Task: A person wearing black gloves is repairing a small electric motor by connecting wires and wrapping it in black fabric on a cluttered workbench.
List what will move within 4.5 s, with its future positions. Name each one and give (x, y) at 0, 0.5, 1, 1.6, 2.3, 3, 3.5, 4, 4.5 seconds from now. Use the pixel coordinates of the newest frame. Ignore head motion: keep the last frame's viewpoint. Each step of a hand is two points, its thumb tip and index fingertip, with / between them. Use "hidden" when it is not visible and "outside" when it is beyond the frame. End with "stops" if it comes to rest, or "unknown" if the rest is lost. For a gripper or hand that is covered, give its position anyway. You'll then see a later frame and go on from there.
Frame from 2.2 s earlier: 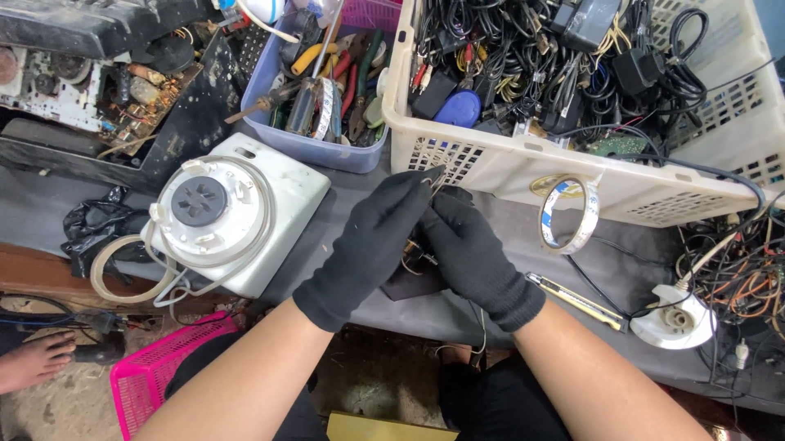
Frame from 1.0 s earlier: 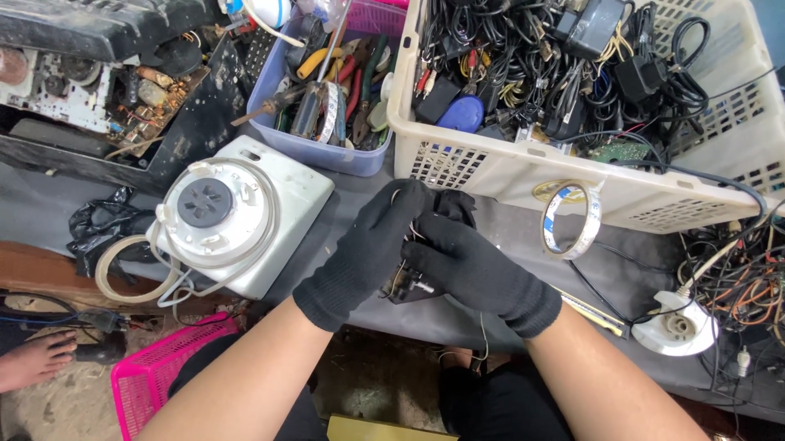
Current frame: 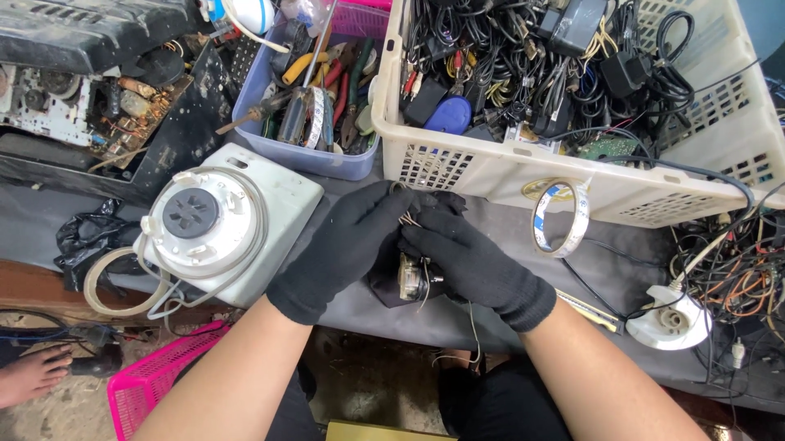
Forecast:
small round metal motor with thin wires: (412, 278) (414, 275) (434, 231) (429, 269) (424, 271) (417, 284) (414, 270) (503, 296) (666, 291)
left hand: (410, 184)/(423, 199) (401, 180)/(416, 204) (439, 252)/(434, 249) (383, 218)/(390, 208) (391, 220)/(392, 209) (425, 199)/(442, 212) (425, 186)/(440, 210) (509, 199)/(522, 218) (601, 252)/(581, 239)
right hand: (396, 243)/(383, 236) (409, 221)/(400, 225) (455, 176)/(436, 188) (412, 206)/(396, 207) (403, 225)/(389, 221) (397, 207)/(388, 227) (407, 218)/(396, 234) (497, 241)/(483, 253) (707, 231)/(679, 251)

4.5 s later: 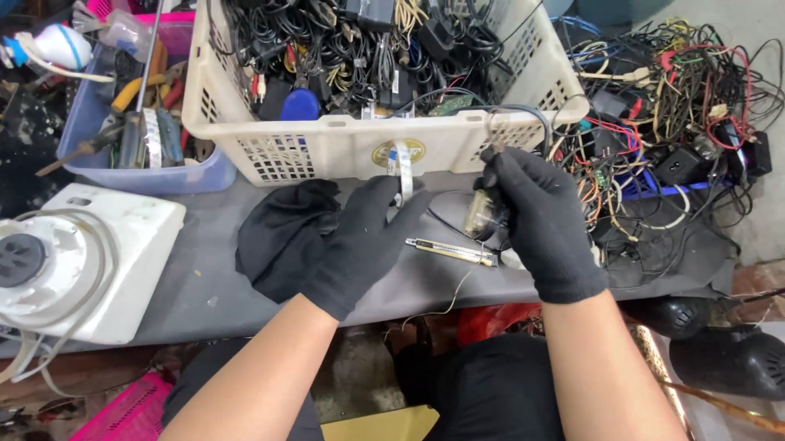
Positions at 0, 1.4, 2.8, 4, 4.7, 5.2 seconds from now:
small round metal motor with thin wires: (482, 216) (440, 218) (434, 218) (371, 242) (374, 236) (367, 233)
white and blue tape roll: (401, 175) (406, 183) (401, 195) (349, 238) (345, 224) (339, 233)
left hand: (429, 197)/(420, 191) (394, 191)/(398, 202) (403, 217)/(403, 218) (339, 267)/(338, 197) (353, 243)/(340, 186) (343, 230)/(329, 186)
right hand: (494, 155)/(483, 178) (425, 164)/(412, 168) (414, 164)/(405, 165) (332, 200)/(332, 213) (353, 199)/(346, 174) (343, 207)/(343, 198)

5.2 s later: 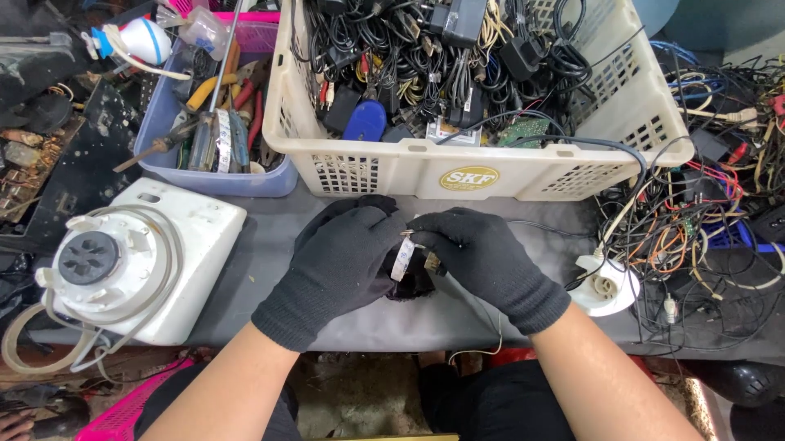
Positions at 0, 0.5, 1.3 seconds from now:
left hand: (408, 256)/(396, 207) (412, 254)/(403, 206) (386, 262)/(402, 224)

